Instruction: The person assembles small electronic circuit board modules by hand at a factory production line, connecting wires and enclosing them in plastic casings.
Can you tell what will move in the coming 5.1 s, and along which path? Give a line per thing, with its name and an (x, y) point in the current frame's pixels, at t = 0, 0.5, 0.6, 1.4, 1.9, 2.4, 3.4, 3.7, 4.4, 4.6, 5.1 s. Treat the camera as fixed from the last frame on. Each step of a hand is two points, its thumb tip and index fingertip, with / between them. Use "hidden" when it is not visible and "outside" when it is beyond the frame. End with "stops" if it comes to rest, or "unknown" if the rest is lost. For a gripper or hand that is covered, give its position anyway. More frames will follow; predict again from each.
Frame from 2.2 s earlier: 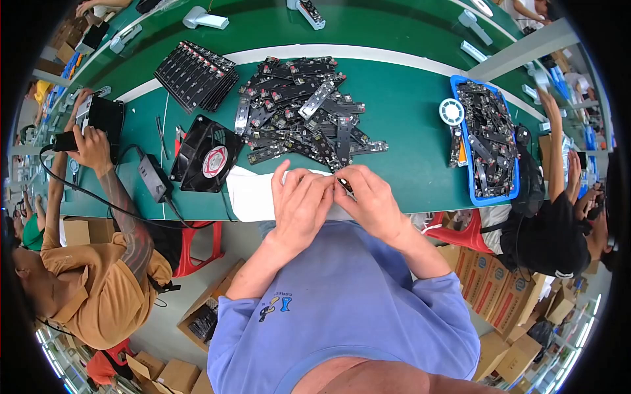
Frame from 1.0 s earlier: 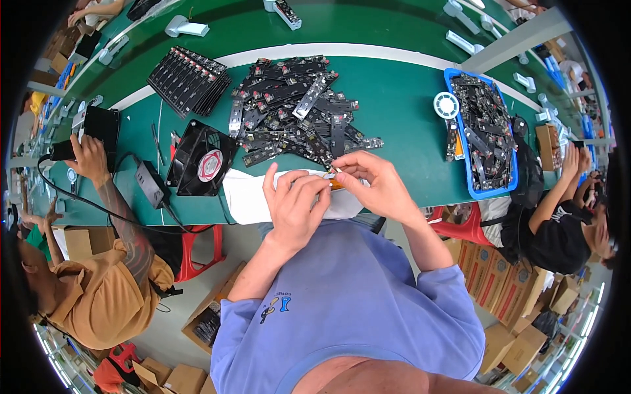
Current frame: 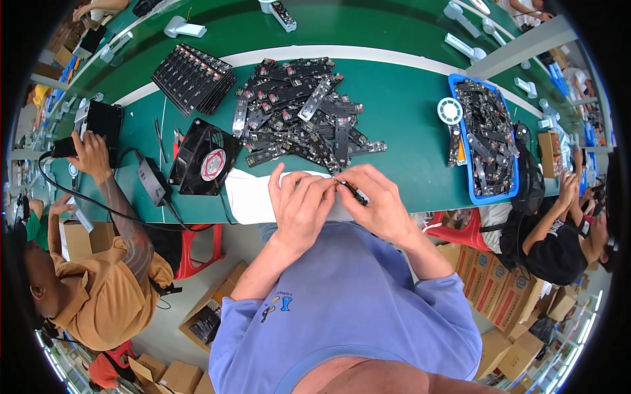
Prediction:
light blue handheld fan casing: hidden hidden hidden (320, 188) (313, 189) (313, 189) (314, 189) (311, 192) (316, 186) (318, 191) (335, 72)
small black circuit board: (356, 193) (347, 192) (347, 193) (359, 194) (355, 193) (332, 188) (335, 188) (329, 188) (330, 187) (330, 190) (366, 88)
left hand: (329, 190)/(329, 183) (326, 190)/(328, 185) (327, 191)/(330, 184) (322, 195)/(322, 185) (312, 208)/(322, 193) (313, 208)/(317, 197) (307, 204)/(313, 194) (314, 200)/(314, 188) (317, 199)/(317, 184) (313, 199)/(315, 186) (308, 202)/(321, 193)
right hand: (342, 190)/(341, 177) (337, 194)/(339, 178) (337, 194)/(338, 179) (352, 204)/(352, 183) (346, 201)/(346, 180) (341, 201)/(334, 182) (343, 202)/(337, 183) (338, 202)/(330, 185) (340, 199)/(333, 182) (338, 203)/(331, 185) (363, 102)/(364, 89)

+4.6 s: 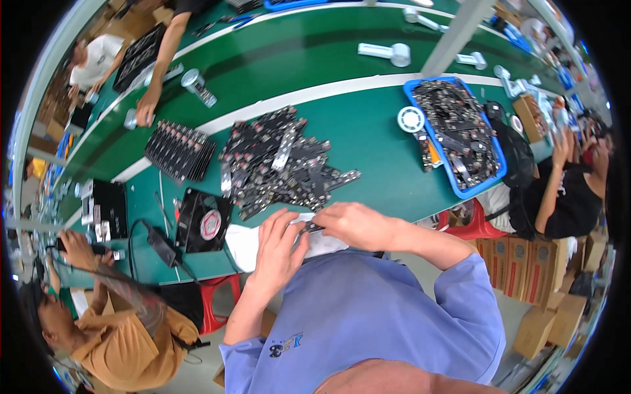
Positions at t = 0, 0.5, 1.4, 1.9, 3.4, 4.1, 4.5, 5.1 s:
light blue handheld fan casing: (304, 230) (292, 123) (260, 63) stops
small black circuit board: (314, 227) (322, 129) (274, 69) stops
light blue handheld fan casing: (388, 53) (388, 53) (377, 57) (303, 22) (492, 84) (500, 78) hidden hidden
left hand: (305, 238)/(303, 226) (302, 241)/(311, 231) (313, 240)/(316, 233) (299, 239)/(305, 233) (306, 238)/(306, 229) (320, 234)/(320, 223) (315, 240)/(317, 227) (276, 261)/(274, 256)
right hand: (328, 237)/(318, 222) (325, 140)/(324, 128) (332, 54)/(333, 42) (302, 41)/(305, 23) (479, 84)/(481, 73) (489, 87)/(495, 87) (320, 127)/(323, 121) (200, 155)/(214, 135)

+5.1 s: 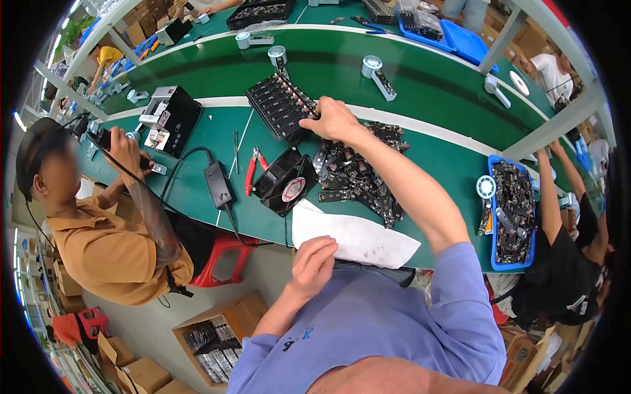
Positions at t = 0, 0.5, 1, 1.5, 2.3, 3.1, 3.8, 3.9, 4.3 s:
red-handled cutting pliers: (256, 164) (256, 164) hidden hidden (383, 171) (412, 215) (402, 220) (408, 224) (413, 231)
black circuit board panel: (282, 104) (276, 97) (188, 183) (194, 202) (323, 184) (364, 220) (363, 217) (362, 215) (371, 204)
left hand: (331, 251)/(337, 245) (249, 205)/(236, 192) (194, 187)/(186, 176) (194, 212)/(195, 197) (292, 196)/(308, 185) (345, 191)/(344, 184) (337, 181)/(340, 176) (338, 178)/(341, 172) (357, 208)/(359, 195)
right hand: (304, 124)/(323, 114) (295, 92)/(299, 93) (263, 133)/(277, 129) (252, 173)/(266, 162) (356, 199)/(365, 198) (397, 216)/(395, 201) (397, 228)/(389, 220) (397, 229)/(395, 220) (409, 217)/(394, 233)

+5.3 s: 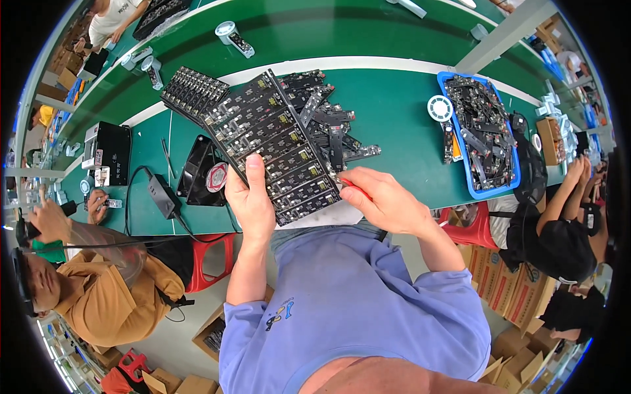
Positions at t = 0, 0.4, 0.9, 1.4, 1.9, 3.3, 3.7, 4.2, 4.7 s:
red-handled cutting pliers: (352, 186) (356, 215) (424, 178) (394, 167) (406, 165) (372, 200) (373, 191) (381, 159) (366, 173)
black circuit board panel: (274, 151) (288, 154) (297, 161) (329, 205) (323, 169) (331, 230) (340, 241) (336, 190) (321, 186)
thin black panel edge strip: (304, 133) (321, 152) (407, 138) (408, 131) stops
thin black panel edge strip: hidden hidden hidden hidden hidden (359, 218) (367, 210) (363, 174) (347, 170)
left hand: (250, 158)/(258, 144) (262, 153)/(270, 141) (295, 179)/(285, 154) (320, 221)/(324, 208) (277, 186)/(273, 161) (327, 205)/(328, 207) (330, 174)/(333, 170) (316, 154)/(314, 141) (293, 147)/(294, 144)
right hand: (342, 191)/(343, 187) (358, 198)/(346, 231) (420, 177)/(437, 185) (377, 183)/(382, 162) (386, 172)/(388, 164) (362, 205)/(368, 200) (368, 189)/(370, 208) (373, 151)/(368, 168) (355, 174)/(358, 178)

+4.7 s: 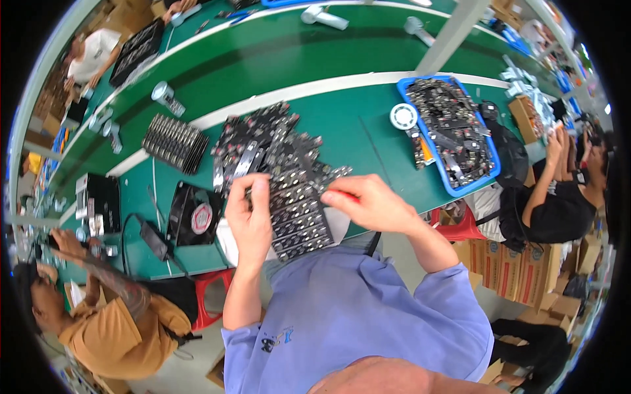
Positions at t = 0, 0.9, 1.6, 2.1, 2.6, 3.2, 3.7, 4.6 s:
red-handled cutting pliers: (337, 194) (331, 203) (334, 210) (338, 179) (327, 186) (336, 209) (335, 199) (400, 179)
black circuit board panel: (297, 214) (288, 198) (293, 204) (301, 199) (286, 192) (299, 197) (291, 191) hidden
thin black panel edge strip: (318, 195) (304, 180) (312, 178) (325, 156) (308, 146) (312, 154) (310, 140) (381, 138)
left hand: (265, 181)/(266, 179) (265, 169)/(258, 170) (265, 157)/(266, 161) (256, 151)/(252, 143) (276, 174)/(272, 176) (275, 172)/(278, 175) (273, 171)/(271, 173) (264, 159)/(258, 150)
right hand: (326, 198)/(331, 200) (319, 206)/(323, 206) (325, 198)/(333, 220) (334, 179)/(335, 189) (324, 186)/(327, 191) (334, 182)/(326, 216) (330, 201)/(333, 208) (392, 181)/(409, 180)

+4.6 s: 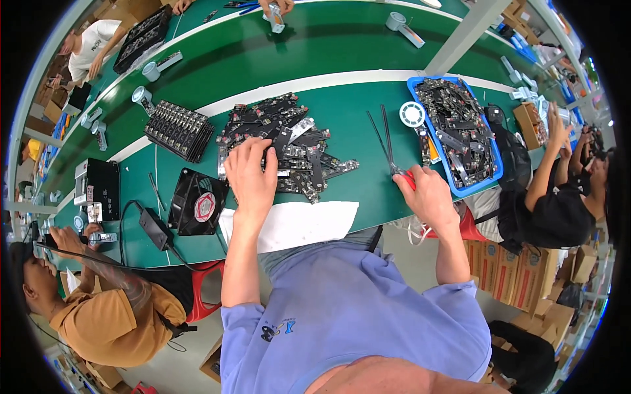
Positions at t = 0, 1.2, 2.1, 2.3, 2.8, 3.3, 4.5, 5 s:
red-handled cutting pliers: (404, 177) (200, 86) (340, 138) (331, 164) (321, 171) (319, 173) (320, 192) (324, 200)
black circuit board panel: (177, 129) (164, 126) (265, 193) (270, 190) (279, 190) (276, 193) (265, 180) (262, 174)
left hand: (270, 151)/(264, 143) (218, 241)/(214, 237) (255, 191)/(258, 177) (251, 187)/(255, 175) (260, 193)/(262, 183) (264, 196)/(264, 184) (245, 182)/(247, 167) (239, 177)/(242, 162)
right hand: (396, 179)/(413, 179) (190, 108)/(199, 93) (336, 111)/(324, 139) (334, 146)/(315, 166) (321, 170)/(318, 186) (319, 176)/(320, 181) (321, 197)/(320, 198) (325, 200)/(327, 208)

